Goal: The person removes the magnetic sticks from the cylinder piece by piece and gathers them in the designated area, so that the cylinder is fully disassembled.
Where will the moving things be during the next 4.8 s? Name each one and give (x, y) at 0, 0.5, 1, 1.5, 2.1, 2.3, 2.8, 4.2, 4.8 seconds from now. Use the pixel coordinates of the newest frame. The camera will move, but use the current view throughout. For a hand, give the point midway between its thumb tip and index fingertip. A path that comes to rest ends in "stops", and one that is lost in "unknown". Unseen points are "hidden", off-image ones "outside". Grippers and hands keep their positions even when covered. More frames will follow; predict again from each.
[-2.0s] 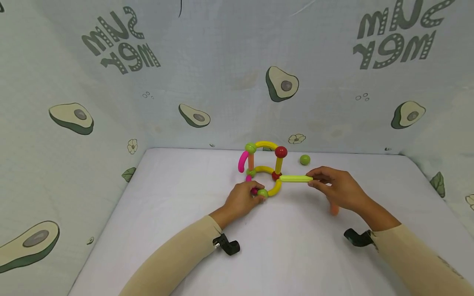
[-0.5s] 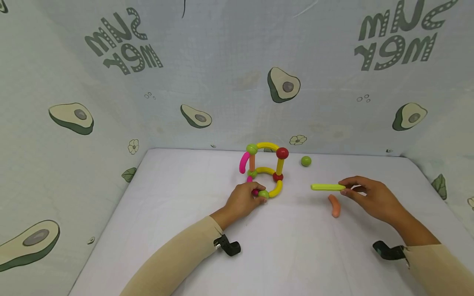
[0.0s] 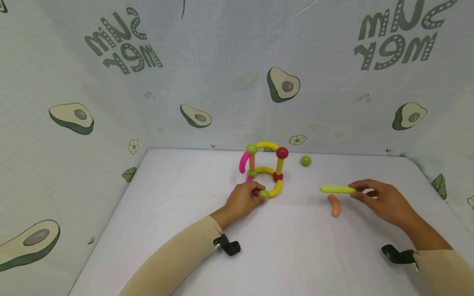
lime straight magnetic stick: (338, 190) (348, 193) (355, 197) (359, 203) (362, 204) stops
right hand: (361, 193) (371, 196) (378, 199) (383, 205) (385, 206) (385, 206) (370, 198) (290, 194) (288, 194)

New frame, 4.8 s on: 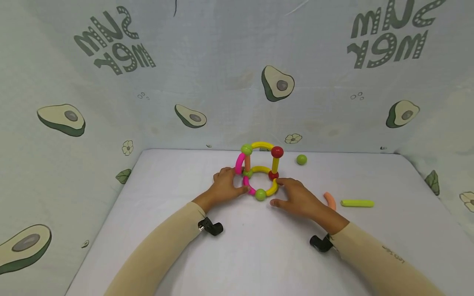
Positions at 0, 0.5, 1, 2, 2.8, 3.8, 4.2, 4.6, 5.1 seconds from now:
pink curved magnetic stick: (239, 163) (243, 172) (247, 181) (263, 184) (273, 185) (273, 184) (273, 188) stops
yellow curved magnetic stick: (262, 145) (258, 147) (253, 150) (247, 158) (247, 165) stops
green magnetic ball: (247, 150) (245, 156) (245, 163) (251, 172) (259, 176) stops
left hand: (253, 180) (253, 185) (253, 188) (256, 199) (261, 206) (274, 182) (276, 179) stops
right hand: (283, 193) (282, 190) (283, 187) (289, 188) (290, 183) (284, 184) (283, 185) (282, 191) (280, 195)

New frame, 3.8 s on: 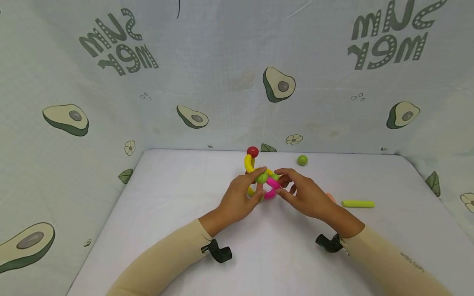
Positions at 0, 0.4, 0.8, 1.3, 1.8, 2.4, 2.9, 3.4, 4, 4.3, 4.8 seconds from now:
pink curved magnetic stick: (274, 184) (275, 188) (276, 190) (275, 191) (287, 190) (307, 195) (316, 198) (322, 199) (324, 202) stops
right hand: (285, 184) (284, 185) (283, 191) (281, 195) (294, 194) (315, 198) (324, 201) (330, 204) (332, 206) stops

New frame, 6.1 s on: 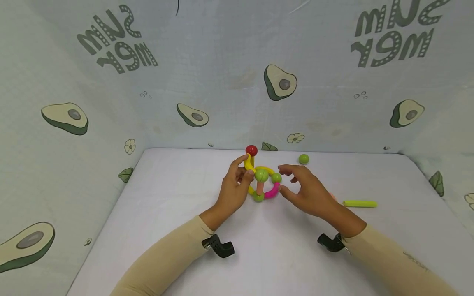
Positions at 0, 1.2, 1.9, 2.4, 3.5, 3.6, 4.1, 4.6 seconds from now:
left hand: (260, 164) (261, 164) (264, 167) (263, 168) (263, 173) stops
right hand: (288, 180) (269, 175) (260, 161) stops

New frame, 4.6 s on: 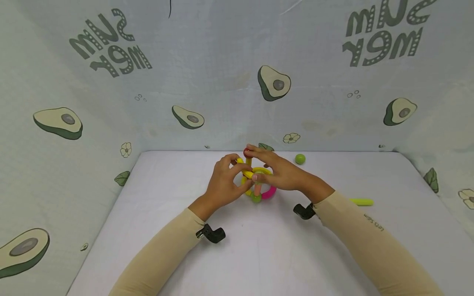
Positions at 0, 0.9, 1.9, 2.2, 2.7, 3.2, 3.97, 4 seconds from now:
yellow curved magnetic stick: (244, 169) (241, 170) (232, 176) (228, 182) (217, 188) (203, 190) (193, 192) (193, 192)
left hand: (261, 177) (259, 178) (245, 177) (240, 184) (228, 189) (214, 192) (203, 194) (203, 194)

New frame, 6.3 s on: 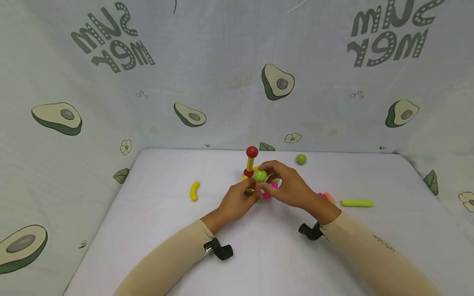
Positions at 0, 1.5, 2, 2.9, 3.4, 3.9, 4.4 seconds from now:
green magnetic ball: (260, 176) (281, 159) (298, 155) (314, 155) (314, 158) stops
right hand: (269, 180) (289, 160) (309, 156) (325, 156) (326, 158) stops

